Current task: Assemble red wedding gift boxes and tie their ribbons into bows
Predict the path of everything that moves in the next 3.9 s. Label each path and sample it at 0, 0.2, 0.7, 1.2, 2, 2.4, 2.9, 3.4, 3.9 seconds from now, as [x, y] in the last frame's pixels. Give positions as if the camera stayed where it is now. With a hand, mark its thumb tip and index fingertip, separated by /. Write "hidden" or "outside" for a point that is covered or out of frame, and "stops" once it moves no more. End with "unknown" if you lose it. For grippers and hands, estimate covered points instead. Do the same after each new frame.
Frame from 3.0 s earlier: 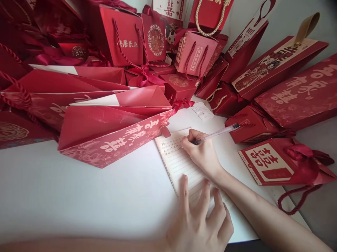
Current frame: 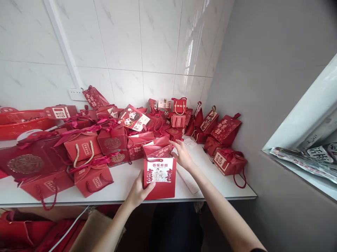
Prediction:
red floral gift box with gold characters: [158, 149] [156, 150] [176, 139] [194, 130] [147, 92] hidden hidden hidden hidden
red gift box with wedding couple picture and window: [160, 178] [159, 180] [160, 179] [159, 176] [160, 178] [157, 181] [158, 186] [158, 179] [160, 178]
left hand: [155, 181]/[153, 171] [155, 181]/[153, 172] [154, 181]/[151, 174] [153, 181]/[150, 174] [153, 182]/[151, 175] [155, 185]/[151, 176] [157, 190]/[153, 178] [158, 190]/[152, 177] [151, 168]/[145, 156]

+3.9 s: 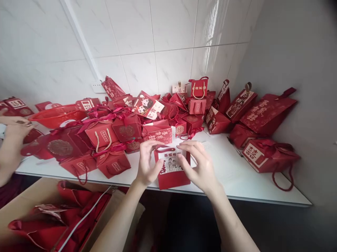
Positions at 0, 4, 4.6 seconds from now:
red gift box with wedding couple picture and window: [173, 168] [169, 174] [166, 175]
left hand: [163, 157]/[155, 143] [165, 157]/[173, 150] [164, 157]/[172, 149]
right hand: [179, 154]/[175, 148] [196, 146]/[191, 143] [171, 159]/[169, 151]

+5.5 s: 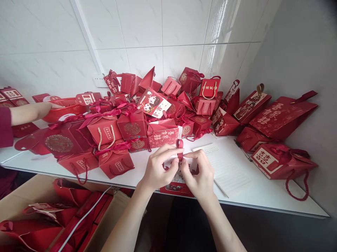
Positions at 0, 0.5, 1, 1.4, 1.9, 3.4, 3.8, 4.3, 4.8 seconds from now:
left hand: [176, 158]/[186, 152] [177, 157]/[182, 145] [176, 158]/[180, 154] [177, 158]/[178, 157] [178, 157]/[180, 159] [178, 157]/[179, 160] [178, 157]/[178, 161] [179, 157]/[178, 160] [180, 158]/[181, 161]

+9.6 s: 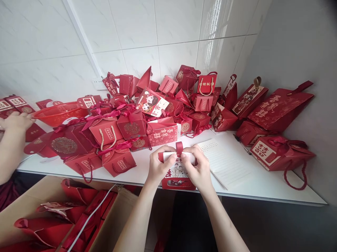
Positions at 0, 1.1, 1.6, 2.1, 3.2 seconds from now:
red gift box with wedding couple picture and window: [179, 172] [178, 175] [178, 176] [177, 172] [191, 191]
left hand: [176, 154]/[176, 153] [175, 154]/[174, 157] [175, 154]/[175, 156] [166, 187]/[154, 166] [189, 238]/[166, 183]
right hand: [183, 154]/[181, 157] [183, 155]/[183, 158] [183, 154]/[183, 159] [188, 172]/[190, 157] [190, 195]/[178, 190]

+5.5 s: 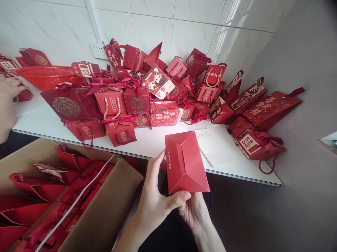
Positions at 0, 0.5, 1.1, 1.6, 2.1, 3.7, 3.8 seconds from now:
red gift box with wedding couple picture and window: [186, 163] [184, 159] [113, 200] [87, 174] [56, 182] [77, 172] hidden
left hand: [188, 191]/[165, 150] outside [72, 191]/[77, 155] [46, 167]/[69, 164] outside/[12, 179] [79, 172]/[77, 170] unknown
right hand: [192, 170]/[180, 162] [195, 164]/[186, 156] [109, 152]/[117, 163] [136, 157]/[135, 164] [154, 170]/[154, 176] [147, 197]/[146, 200] [147, 198]/[146, 199]

